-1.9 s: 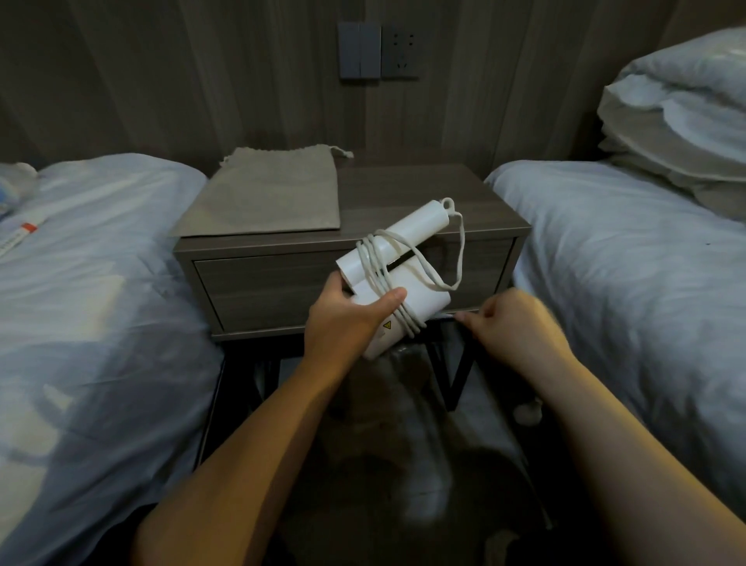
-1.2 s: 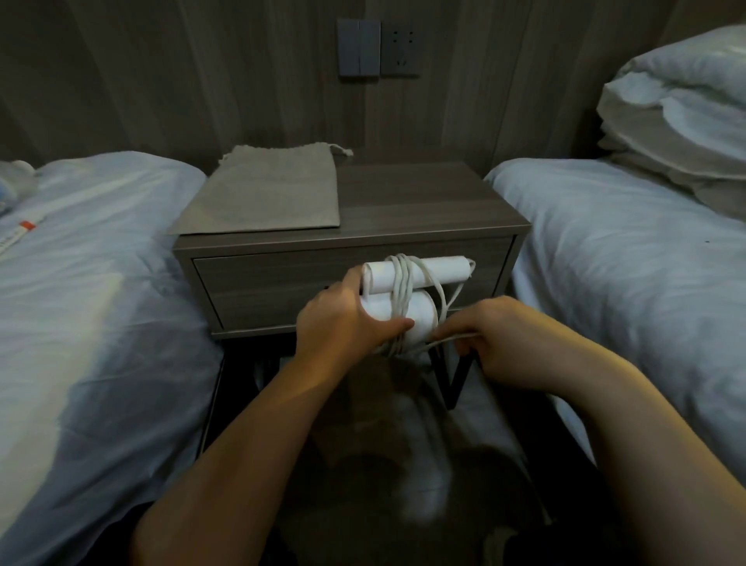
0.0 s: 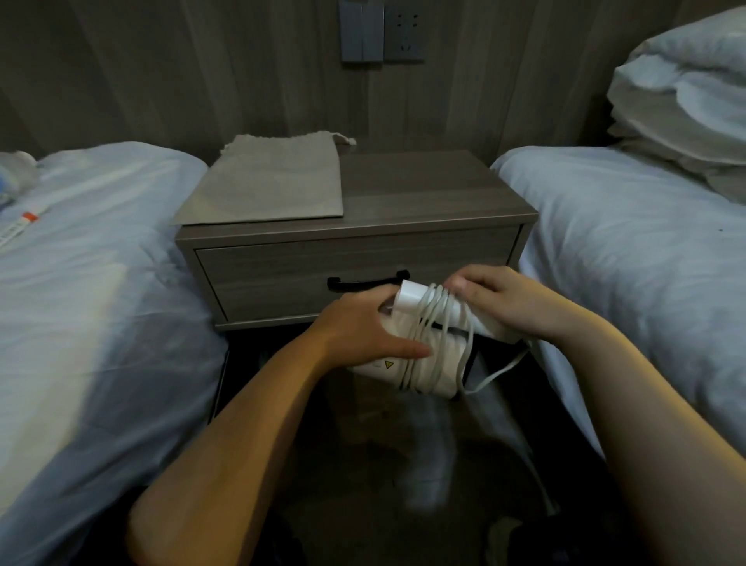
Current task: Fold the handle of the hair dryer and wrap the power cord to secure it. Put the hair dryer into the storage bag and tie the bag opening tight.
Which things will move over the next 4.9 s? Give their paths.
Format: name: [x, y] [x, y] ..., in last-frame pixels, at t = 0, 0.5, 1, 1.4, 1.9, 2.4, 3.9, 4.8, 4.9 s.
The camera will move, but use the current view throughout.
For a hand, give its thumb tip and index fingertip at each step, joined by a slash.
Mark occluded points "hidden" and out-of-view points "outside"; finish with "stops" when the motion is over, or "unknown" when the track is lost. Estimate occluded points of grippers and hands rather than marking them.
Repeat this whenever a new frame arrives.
white hair dryer with cord: [431, 338] [417, 327] [399, 229] [376, 155] [380, 139] [390, 132] [397, 175] [402, 164] [402, 175]
beige drawstring storage bag: [274, 180] [274, 180] [274, 180] [274, 180] [272, 182] [293, 152] [282, 148] [289, 135] [285, 138]
left hand: [430, 349]/[419, 299] [406, 331]/[406, 285] [395, 232]/[320, 181] [368, 131]/[324, 115] [341, 174]/[319, 167] [303, 184]/[313, 189] [332, 168]/[329, 181] [352, 146]/[348, 154] [350, 159]/[347, 161]
right hand: [442, 286]/[438, 289] [460, 333]/[426, 288] [435, 258]/[429, 230] [403, 177]/[399, 169] [400, 159]/[401, 155] [416, 161]/[413, 151] [435, 204]/[430, 188] [430, 191]/[431, 178] [428, 198]/[428, 185]

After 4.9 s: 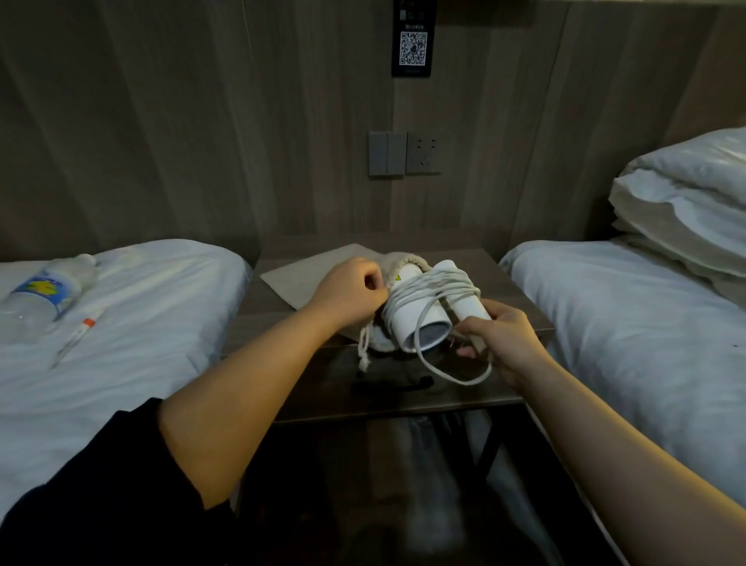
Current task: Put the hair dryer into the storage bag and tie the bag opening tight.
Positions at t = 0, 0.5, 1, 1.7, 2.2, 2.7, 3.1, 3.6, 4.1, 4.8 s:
white hair dryer with cord: [429, 301] [415, 311] [414, 300] [431, 307] [438, 307] [436, 309] [434, 319] [415, 306] [418, 317] [400, 312]
beige drawstring storage bag: [329, 280] [330, 284] [348, 281] [380, 278] [380, 280] [374, 280] [384, 274] [398, 274] [395, 271] [385, 279]
left hand: [383, 287]/[380, 291] [400, 258]/[394, 267] [415, 231]/[405, 252] [376, 317]/[368, 316] [411, 309]/[401, 271] [435, 269]/[427, 286] [458, 257]/[458, 262] [385, 302]/[369, 295] [388, 304]/[384, 310] [356, 331]/[345, 327]
right hand: [454, 325]/[453, 309] [442, 328]/[438, 301] [438, 315]/[432, 288] [452, 317]/[452, 316] [445, 316]/[446, 311] [445, 312]/[441, 318] [441, 313]/[437, 310] [428, 319]/[416, 300] [432, 321]/[434, 310] [399, 315]/[429, 261]

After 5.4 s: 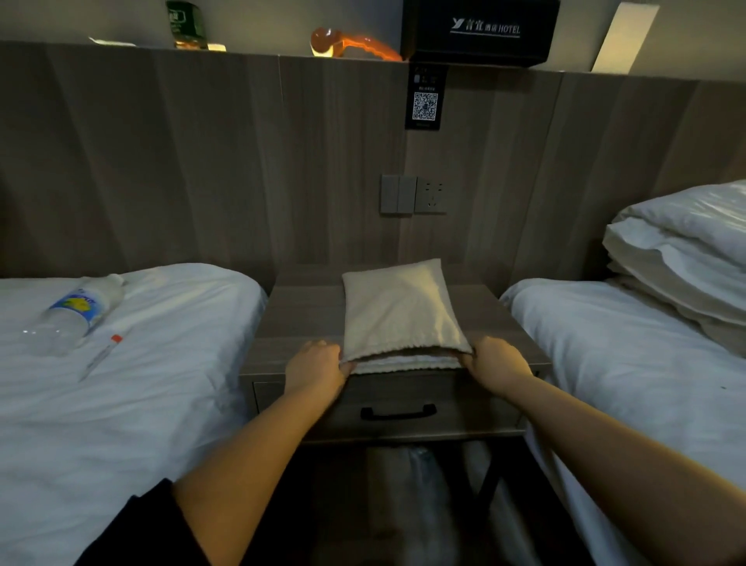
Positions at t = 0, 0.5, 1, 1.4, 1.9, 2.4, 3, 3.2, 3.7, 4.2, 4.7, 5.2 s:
white hair dryer with cord: [419, 315] [432, 285] hidden hidden hidden hidden hidden hidden hidden hidden hidden hidden
beige drawstring storage bag: [401, 313] [429, 300] [480, 344] [487, 428] [485, 447] [492, 499] [449, 531] [438, 526] [437, 511] [454, 516] [500, 535] [461, 518]
left hand: [355, 354]/[338, 360] [361, 239]/[363, 267] [382, 210]/[397, 229] [409, 304]/[413, 327] [376, 344]/[372, 367] [363, 376]/[361, 387] [472, 427]/[458, 441] [466, 443]/[445, 441] [445, 454]/[430, 452] [459, 450]/[447, 441] [449, 398]/[448, 427] [448, 392]/[453, 419]
right hand: [457, 350]/[470, 361] [518, 247]/[513, 278] [562, 215]/[553, 229] [575, 285]/[579, 313] [589, 337]/[596, 359] [519, 336]/[527, 366] [541, 331]/[553, 356] [510, 336]/[525, 370] [557, 347]/[554, 378] [452, 453]/[454, 441] [454, 468]/[465, 454] [475, 479]/[469, 451]

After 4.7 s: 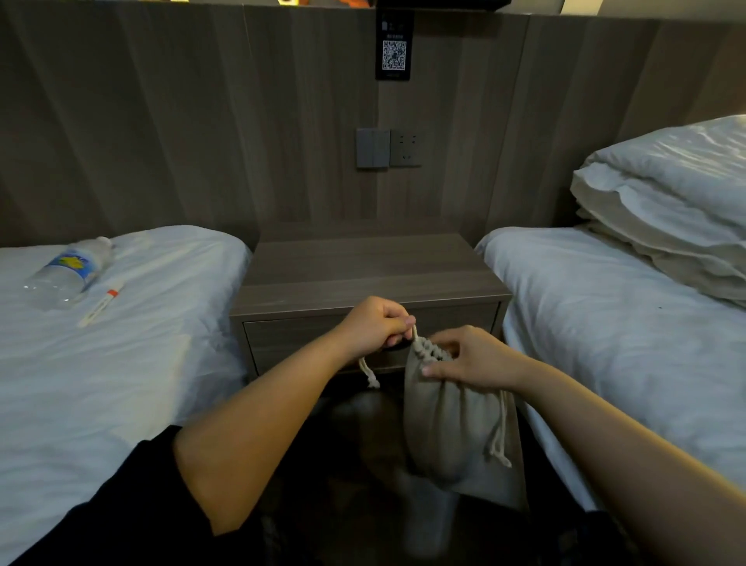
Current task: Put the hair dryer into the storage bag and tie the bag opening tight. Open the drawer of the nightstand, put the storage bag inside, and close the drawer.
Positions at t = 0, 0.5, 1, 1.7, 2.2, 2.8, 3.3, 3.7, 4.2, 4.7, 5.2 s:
beige drawstring storage bag: [452, 418] [421, 408] [401, 388] [414, 404] [412, 377] [407, 379] [441, 388] [437, 387] [438, 394] [460, 378] [469, 375]
wooden nightstand drawer with black handle: [371, 338] [371, 338] [371, 338] [371, 338] [371, 338] [371, 338] [371, 338] [371, 338] [371, 338] [373, 336] [376, 356]
left hand: [412, 317]/[410, 337] [409, 309]/[412, 328] [342, 303]/[346, 316] [426, 358]/[422, 339] [432, 292]/[428, 310] [397, 272]/[394, 290] [432, 355]/[428, 336] [408, 326]/[413, 336] [408, 323]/[410, 336] [373, 342]/[368, 343] [376, 353]/[372, 346]
right hand: [416, 371]/[427, 363] [435, 382]/[432, 362] [451, 317]/[465, 340] [430, 298]/[434, 320] [450, 289]/[441, 308] [426, 351]/[430, 332] [448, 328]/[454, 317] [448, 317]/[476, 274] [438, 338]/[437, 337] [473, 329]/[481, 329] [484, 327]/[493, 329]

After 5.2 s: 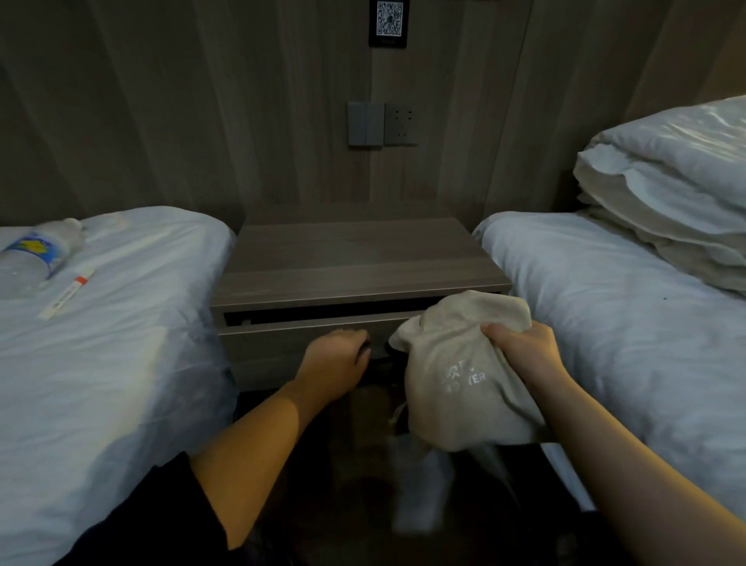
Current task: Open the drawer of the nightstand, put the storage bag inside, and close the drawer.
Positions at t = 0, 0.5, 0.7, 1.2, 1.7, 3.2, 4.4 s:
beige drawstring storage bag: [466, 371] [452, 325] [442, 312] [420, 345] [399, 343] [376, 328] hidden
wooden nightstand drawer with black handle: [367, 354] [363, 378] [374, 407] [381, 428] [381, 428] [378, 379] [371, 330]
left hand: [368, 347]/[363, 338] [340, 288]/[360, 324] [335, 293]/[364, 338] [386, 307]/[385, 335] [361, 322]/[358, 335] [378, 355]/[373, 351] [367, 315]/[359, 274]
right hand: [484, 321]/[494, 322] [480, 275]/[484, 292] [470, 263]/[476, 278] [459, 316]/[470, 328] [421, 336]/[419, 344] [418, 358]/[420, 359] [399, 317]/[401, 272]

